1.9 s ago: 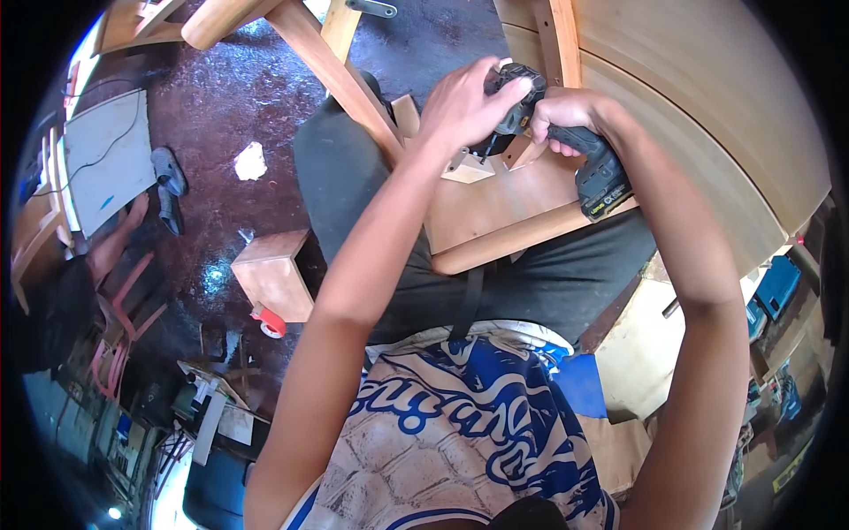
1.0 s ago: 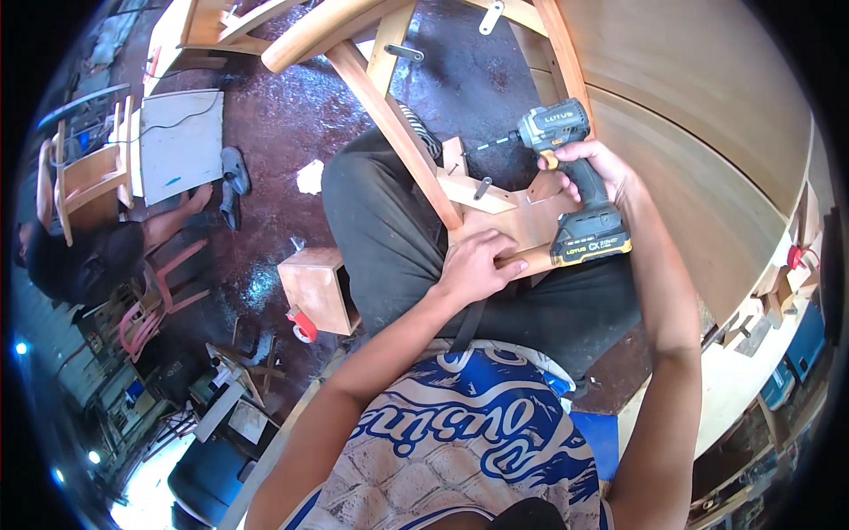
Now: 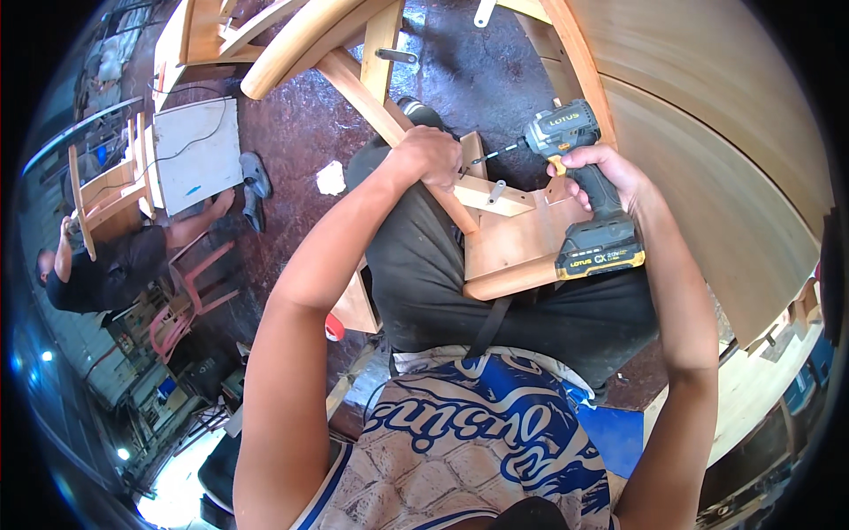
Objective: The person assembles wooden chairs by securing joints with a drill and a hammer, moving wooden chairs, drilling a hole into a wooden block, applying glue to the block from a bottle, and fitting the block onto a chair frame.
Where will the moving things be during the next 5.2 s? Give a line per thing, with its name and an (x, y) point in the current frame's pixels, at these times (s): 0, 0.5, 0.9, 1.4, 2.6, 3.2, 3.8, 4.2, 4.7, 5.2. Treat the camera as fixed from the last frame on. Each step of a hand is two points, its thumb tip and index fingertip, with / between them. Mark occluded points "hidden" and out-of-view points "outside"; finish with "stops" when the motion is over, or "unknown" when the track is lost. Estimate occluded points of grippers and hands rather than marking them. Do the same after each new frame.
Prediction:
wooden chair frame: (600, 106) (596, 99) (595, 96) (591, 80) (598, 84) (597, 91) (598, 88) (597, 90) (592, 77) (592, 86)
cordless drill: (588, 180) (582, 172) (578, 165) (574, 152) (570, 146) (566, 150) (566, 150) (564, 153) (557, 142) (640, 189)
left hand: (446, 188)/(448, 173) (446, 191)/(448, 178) (447, 190)/(449, 177) (450, 191)/(453, 180) (449, 189)/(452, 183) (450, 183)/(454, 181) (449, 183)/(451, 179) (448, 184)/(453, 179) (446, 184)/(451, 179) (446, 175)/(446, 153)

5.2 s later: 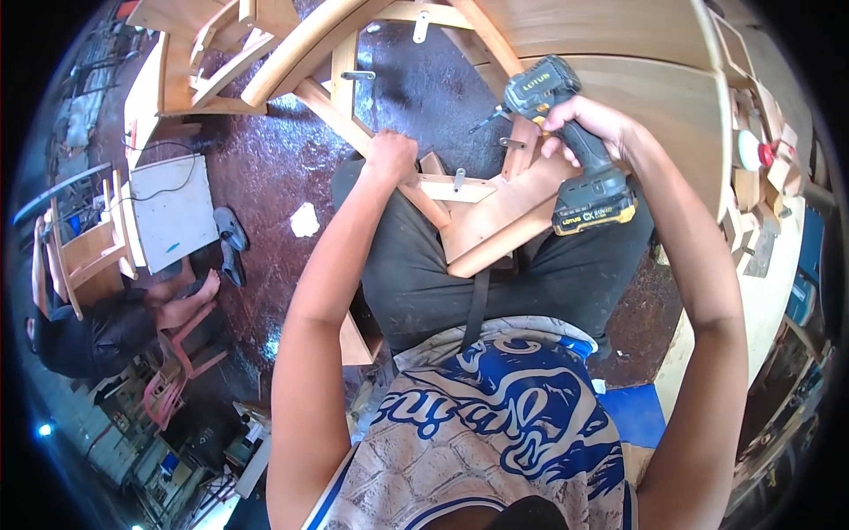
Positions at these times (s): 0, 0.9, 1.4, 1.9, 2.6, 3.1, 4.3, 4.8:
wooden chair frame: (517, 73) (498, 55) (509, 72) (509, 66) (507, 57) hidden (519, 79) (513, 74)
cordless drill: (573, 135) (704, 297) (719, 284) (714, 264) stops
hammer with wooden handle: hidden hidden hidden hidden (738, 261) (767, 266) (787, 259) (506, 191)
left hand: (411, 177)/(408, 158) (463, 200)/(460, 200) (480, 226)/(477, 217) (497, 233)/(477, 204) (487, 231)/(473, 193) unknown
right hand: (546, 125)/(545, 134) (689, 279)/(696, 261) (713, 263)/(711, 265) (698, 261)/(710, 258) (730, 274)/(731, 274) (783, 292)/(786, 288) (695, 366)/(708, 307) (544, 252)/(545, 211)

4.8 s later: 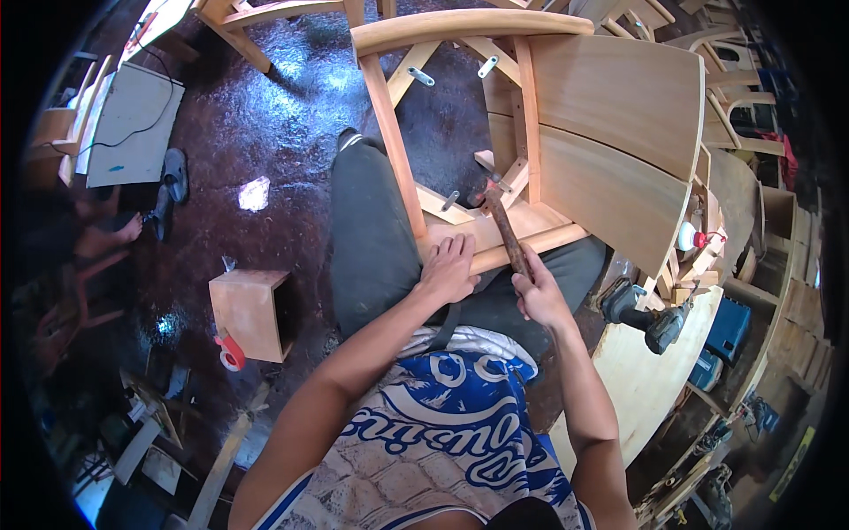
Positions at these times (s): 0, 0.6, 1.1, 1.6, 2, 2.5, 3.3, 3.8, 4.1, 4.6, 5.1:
hammer with wooden handle: (501, 219) (493, 226) (495, 223) (510, 211) (531, 186) (492, 226) (530, 186) (493, 226) (504, 206) (462, 204) (473, 197)
left hand: (475, 279)/(470, 237) (457, 284)/(459, 259) stops
right hand: (517, 277)/(521, 246) (506, 281)/(513, 253) (518, 270)/(528, 236) (524, 268)/(530, 239) (547, 255)/(555, 225) (512, 280)/(516, 244) (531, 255)/(543, 224) (513, 276)/(513, 240) (518, 264)/(525, 228) (500, 255)/(499, 227) (508, 260)/(505, 228)

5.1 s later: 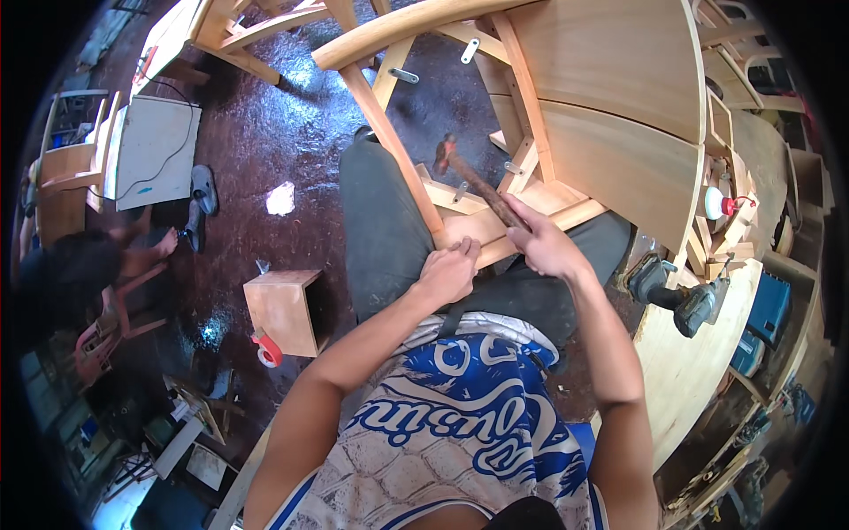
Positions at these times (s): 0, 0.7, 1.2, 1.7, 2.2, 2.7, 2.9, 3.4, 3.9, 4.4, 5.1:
hammer with wooden handle: (478, 180) (695, 351) (635, 334) (699, 324) (711, 311) (721, 301) stops
left hand: (471, 273)/(475, 245) (477, 261)/(464, 246) (489, 256)/(483, 231) (488, 255)/(483, 233) (489, 244)/(480, 229) stops
right hand: (515, 242)/(512, 208) (642, 362)/(659, 367) (617, 337)/(634, 337) (667, 332)/(676, 334) (729, 306)/(736, 302) (687, 157)/(685, 156) (678, 160)/(675, 160) (683, 156)/(682, 156) (743, 231)/(743, 229) (728, 255)/(724, 253) (719, 267)/(713, 260)

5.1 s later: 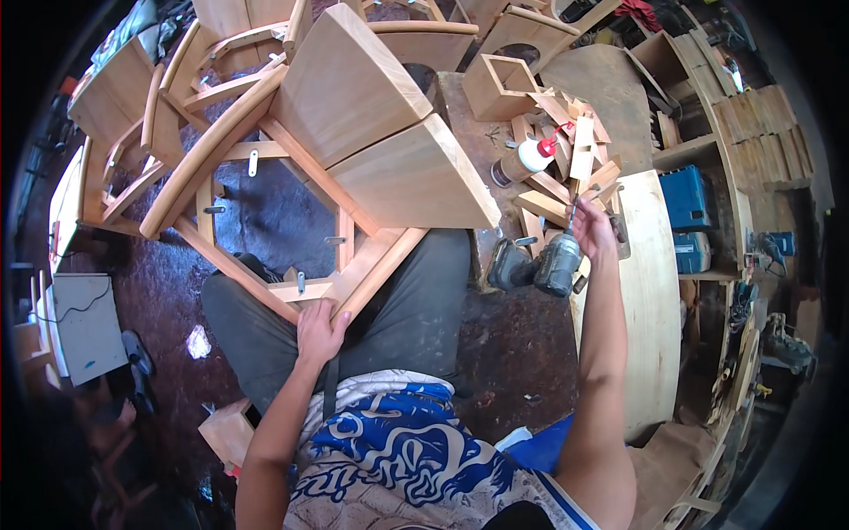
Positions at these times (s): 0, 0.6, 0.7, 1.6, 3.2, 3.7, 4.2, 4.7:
wooden chair frame: (325, 182) (316, 196) (311, 198) (291, 181) (288, 176) (289, 178) (262, 179) (262, 179)
cordless drill: (539, 266) (536, 265) (545, 282) (335, 221) (314, 216) (313, 217) (318, 215) (322, 212)
left hand: (346, 315)/(335, 307) (357, 322)/(333, 307) (348, 328)/(329, 315) (341, 342)/(330, 329) (340, 340)/(331, 326) (340, 341)/(332, 326) (317, 191)/(320, 192) (329, 185)/(329, 188)
right hand: (583, 204)/(574, 202) (535, 255)/(550, 255) (548, 270)/(561, 266) (372, 230)/(376, 226) (347, 227)/(352, 226) stops

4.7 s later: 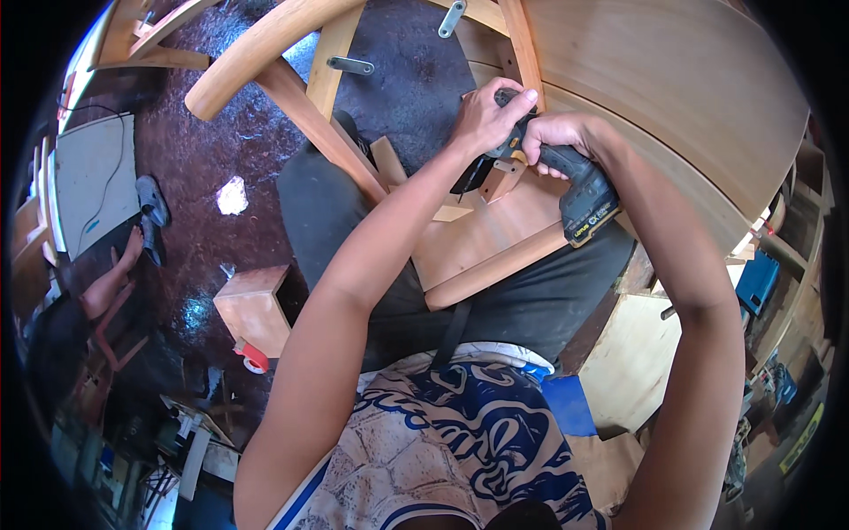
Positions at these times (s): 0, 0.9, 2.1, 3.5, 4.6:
wooden chair frame: (531, 73) (531, 73) (531, 73) (612, 136) (595, 92)
cordless drill: (557, 159) (554, 159) (544, 171) (666, 365) (689, 316)
left hand: (533, 96)/(517, 92) (529, 99)/(515, 94) (517, 114)/(506, 111) (495, 259)/(476, 214) (440, 201)/(441, 161)
right hand: (528, 160)/(533, 162) (526, 162)/(529, 163) (519, 173)/(520, 173) (651, 381)/(666, 347) (671, 305)/(676, 315)

